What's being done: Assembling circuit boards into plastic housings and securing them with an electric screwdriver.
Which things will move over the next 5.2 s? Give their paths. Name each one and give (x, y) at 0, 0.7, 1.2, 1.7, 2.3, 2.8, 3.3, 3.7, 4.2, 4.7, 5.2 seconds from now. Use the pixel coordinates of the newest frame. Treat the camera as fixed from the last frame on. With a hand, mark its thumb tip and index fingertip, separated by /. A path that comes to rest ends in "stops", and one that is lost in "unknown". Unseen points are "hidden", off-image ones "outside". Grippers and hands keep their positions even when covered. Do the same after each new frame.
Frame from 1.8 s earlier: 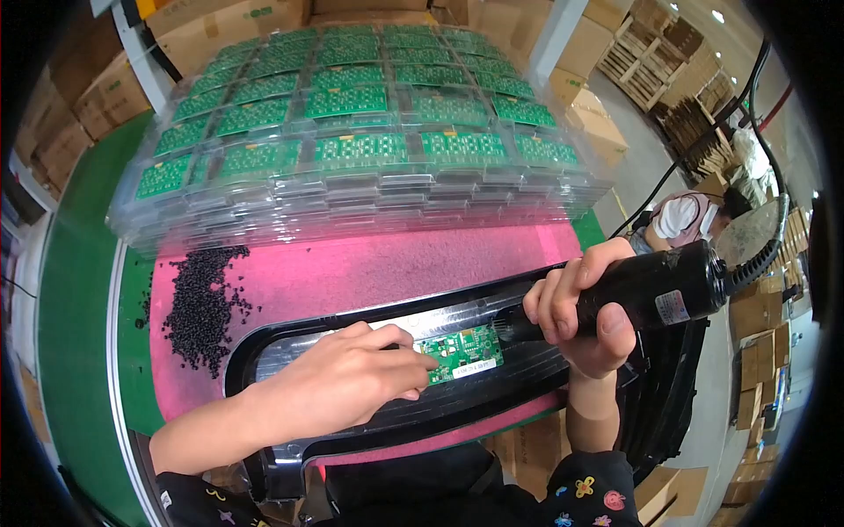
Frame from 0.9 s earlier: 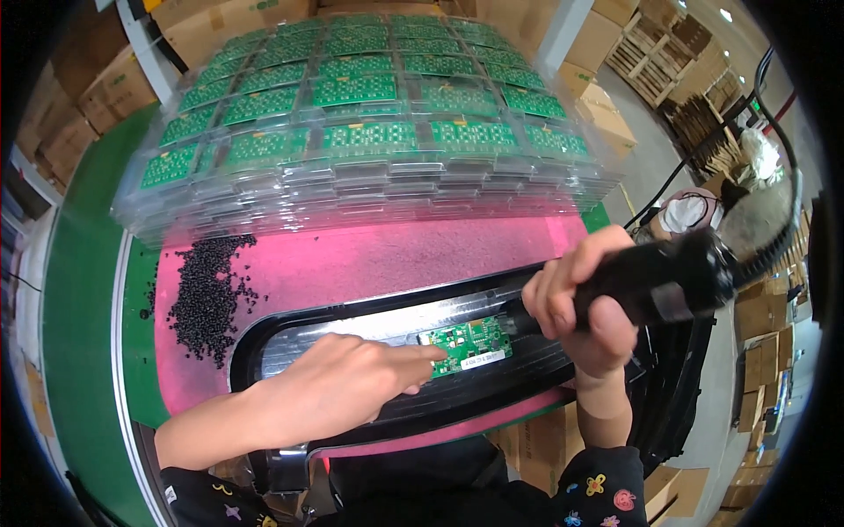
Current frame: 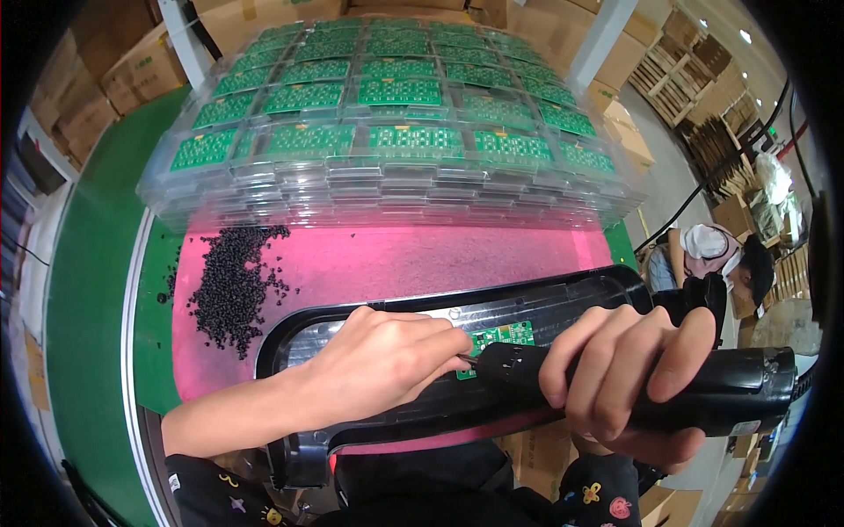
black electric screwdriver: (633, 385) (625, 367) (602, 328) (585, 318) (610, 342) (616, 343) (606, 353) (585, 388) (581, 400) (605, 390) (640, 387)
left hand: (453, 368)/(455, 349) (459, 361)/(457, 346) (451, 345)/(453, 332) (460, 342)/(431, 340) (453, 359)/(445, 347) (462, 378)/(459, 351) (444, 346)/(448, 335) (452, 355)/(447, 342) (453, 361)/(448, 349) (452, 376)/(447, 361) (456, 397)/(461, 370)
right hand: (692, 461)/(674, 375) (697, 413)/(668, 344) (595, 370)/(577, 301) (553, 346)/(555, 289) (686, 351)/(639, 307) (704, 346)/(652, 305) (608, 392)/(572, 329) (549, 461)/(539, 382) (540, 478)/(521, 400) (688, 441)/(643, 371) (711, 433)/(683, 379)

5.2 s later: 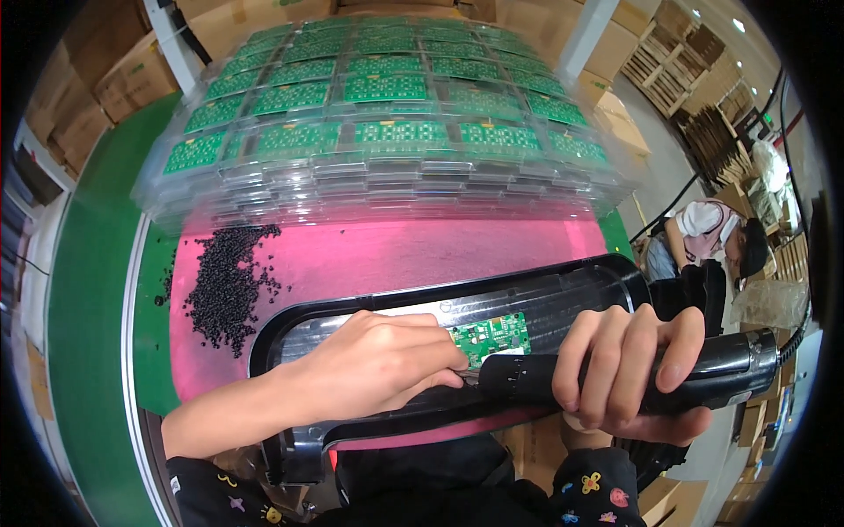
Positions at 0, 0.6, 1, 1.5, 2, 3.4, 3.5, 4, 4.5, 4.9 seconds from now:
black electric screwdriver: (628, 375) (650, 330) (648, 327) (591, 221) (577, 215) stops
black plastic housing: (464, 353) (464, 353) (464, 353) (472, 351) (475, 320) (89, 476) stops
black plastic housing: hidden hidden hidden hidden (718, 361) (599, 328) (554, 348) (443, 350) (443, 356) (464, 357)
green circuit board: (385, 88) (385, 88) (385, 88) (385, 88) (385, 88) (385, 88) (385, 88) (385, 88) (376, 88) (437, 241)
left hand: (446, 391)/(450, 364) (424, 372)/(430, 344) (431, 346)/(438, 325) (424, 323)/(438, 277) (296, 308)/(280, 301) (129, 401)/(98, 373) (186, 398)/(156, 352) (261, 358)/(243, 344) (267, 372)/(252, 366) (367, 364)/(317, 238)
right hand: (708, 423)/(676, 367) (660, 353)/(631, 308) (617, 363)/(607, 304) (643, 220)/(624, 209) (720, 336)/(742, 336) (618, 412)/(622, 411) (584, 409)/(582, 408) (506, 298)/(515, 267) (384, 107)/(370, 49) (445, 301)/(456, 127)

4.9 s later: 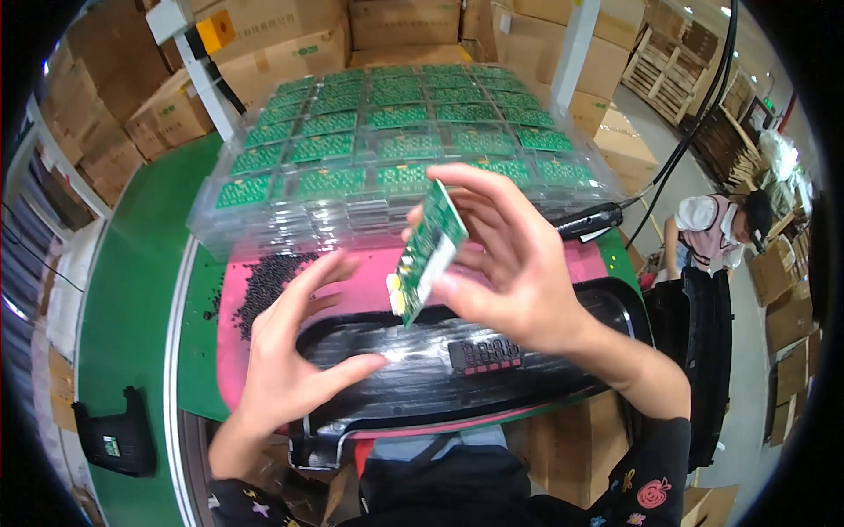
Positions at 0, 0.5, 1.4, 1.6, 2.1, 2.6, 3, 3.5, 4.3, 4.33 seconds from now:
black electric screwdriver: (570, 225) (570, 225) (570, 225) (570, 225) (531, 202) (528, 234) (552, 248) (605, 313) (608, 289) (606, 286)
green circuit board: (427, 250) (494, 342) (486, 359) (486, 356) (482, 343) stops
left hand: (386, 354)/(346, 257) (451, 377)/(460, 326) (454, 388)/(452, 343) (453, 386)/(450, 334) (447, 363)/(441, 324) (446, 344)/(432, 326) (443, 358)/(429, 355) (457, 376)/(459, 362) (453, 368)/(449, 356) (452, 366)/(448, 354)
right hand: (435, 291)/(436, 171) (530, 364)/(534, 309) (523, 382)/(524, 325) (585, 298)/(598, 243) (534, 207)/(553, 157) (566, 204)/(533, 188) (575, 247)/(547, 203) (685, 323)/(650, 278) (671, 315)/(641, 263) (661, 309)/(631, 260)

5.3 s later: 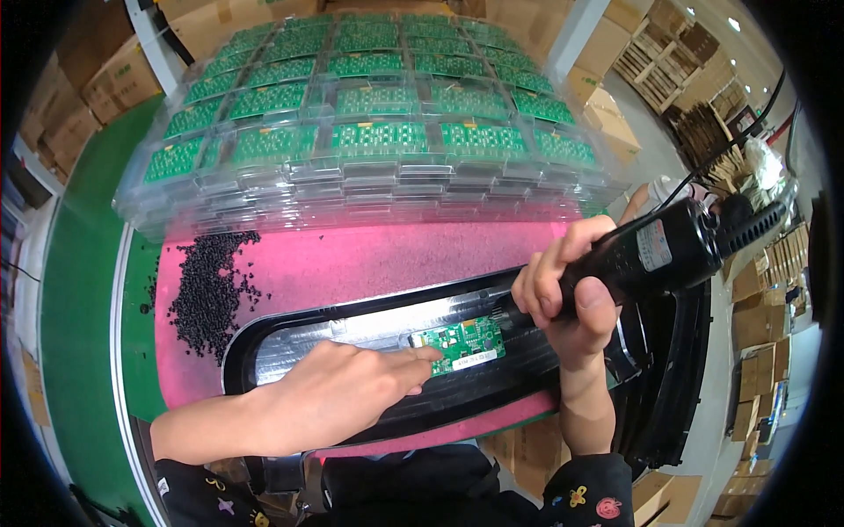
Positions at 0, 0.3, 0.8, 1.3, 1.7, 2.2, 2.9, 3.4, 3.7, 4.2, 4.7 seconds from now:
black electric screwdriver: (617, 269) (614, 268) (619, 349) (620, 334) (591, 307) (566, 290) (542, 264) (596, 343) (596, 354) (579, 345) (564, 371)
left hand: (396, 386)/(407, 375) (392, 384)/(406, 373) (434, 371)/(430, 355) (423, 357)/(420, 337) (389, 353)/(403, 337) (382, 361)/(390, 346) (379, 356)/(387, 339) (419, 365)/(422, 350) (427, 372)/(428, 351) (411, 347)/(409, 333) (416, 355)/(414, 342)
right hand: (582, 284)/(576, 242) (576, 283)/(564, 199) (712, 365)/(666, 301) (725, 361)/(656, 273) (591, 340)/(560, 254) (498, 327)/(507, 244) (441, 327)/(439, 207) (688, 366)/(640, 278) (680, 390)/(630, 291) (555, 409)/(519, 299) (510, 463)/(478, 337)

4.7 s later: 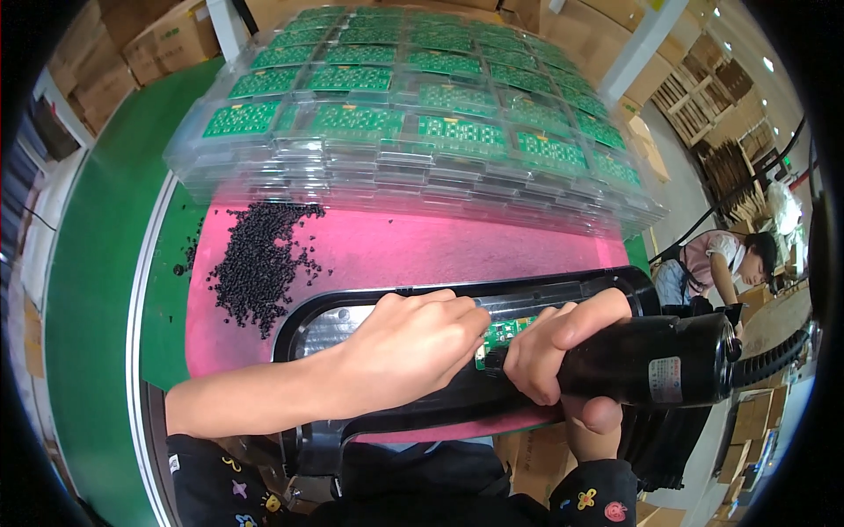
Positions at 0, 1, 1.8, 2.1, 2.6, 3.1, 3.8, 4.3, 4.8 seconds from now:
black electric screwdriver: (617, 361) (651, 366) (665, 328) (658, 325) (605, 245) (585, 237) stops
black plastic housing: (481, 356) (481, 356) (481, 356) (481, 356) (498, 351) (492, 319) (94, 287) (77, 301) (73, 354)
green circuit board: (505, 339) (505, 339) (505, 339) (505, 339) (505, 339) (505, 339) (63, 277) (63, 321) (63, 373)
black plastic housing: hidden hidden hidden hidden hidden (680, 383) (680, 382) (720, 339) (483, 355)
left hand: (472, 344)/(470, 332) (483, 371)/(491, 342) (466, 332)/(471, 302) (475, 340)/(484, 305) (465, 316)/(473, 294) (348, 306)/(340, 287) (81, 340)/(85, 317) (74, 313)/(69, 306) (403, 338)/(411, 292)
right hand: (594, 426)/(565, 319) (715, 409)/(699, 325) (673, 348)/(645, 291) (661, 354)/(618, 266) (655, 270)/(635, 249) (737, 378)/(715, 388) (702, 398)/(709, 398) (723, 389)/(733, 379) (559, 412)/(575, 404)

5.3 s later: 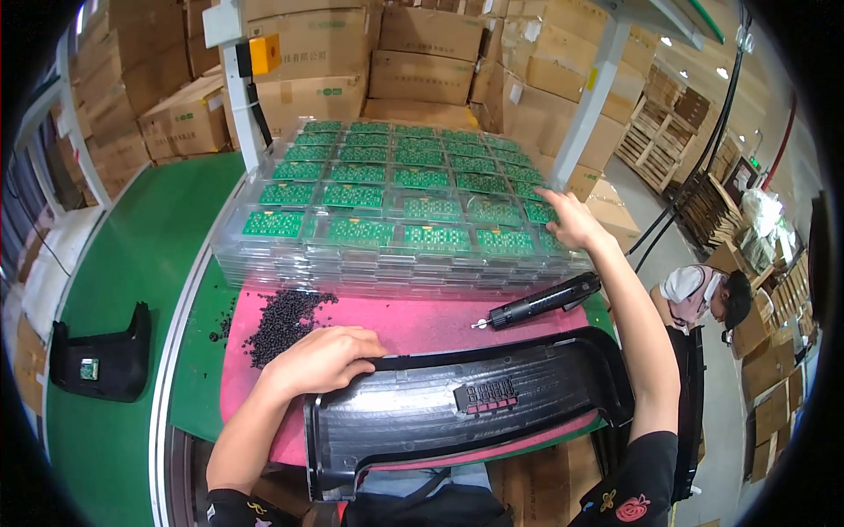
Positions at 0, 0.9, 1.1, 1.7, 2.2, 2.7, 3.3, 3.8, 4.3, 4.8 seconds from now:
black electric screwdriver: (543, 302) (543, 302) (543, 302) (543, 302) (543, 302) (543, 301) (556, 286) (592, 349) (604, 369) (613, 376)
green circuit board: (543, 212) (506, 358) (491, 386) (484, 395) (485, 388) stops
left hand: (371, 371)/(382, 355) (460, 392)/(473, 339) (456, 413)/(462, 370) (450, 420)/(451, 382) (455, 399)/(450, 365) (326, 350)/(335, 323) (343, 331)/(347, 320) (471, 382)/(478, 370) (481, 402)/(495, 387) (478, 397)/(484, 379)
right hand: (551, 226)/(540, 188) (533, 382)/(542, 326) (519, 408)/(521, 362) (512, 415)/(511, 373) (523, 399)/(526, 371) (592, 300)/(594, 274) (602, 263)/(563, 243) (672, 331)/(624, 308) (691, 382)/(651, 345) (697, 401)/(671, 361)

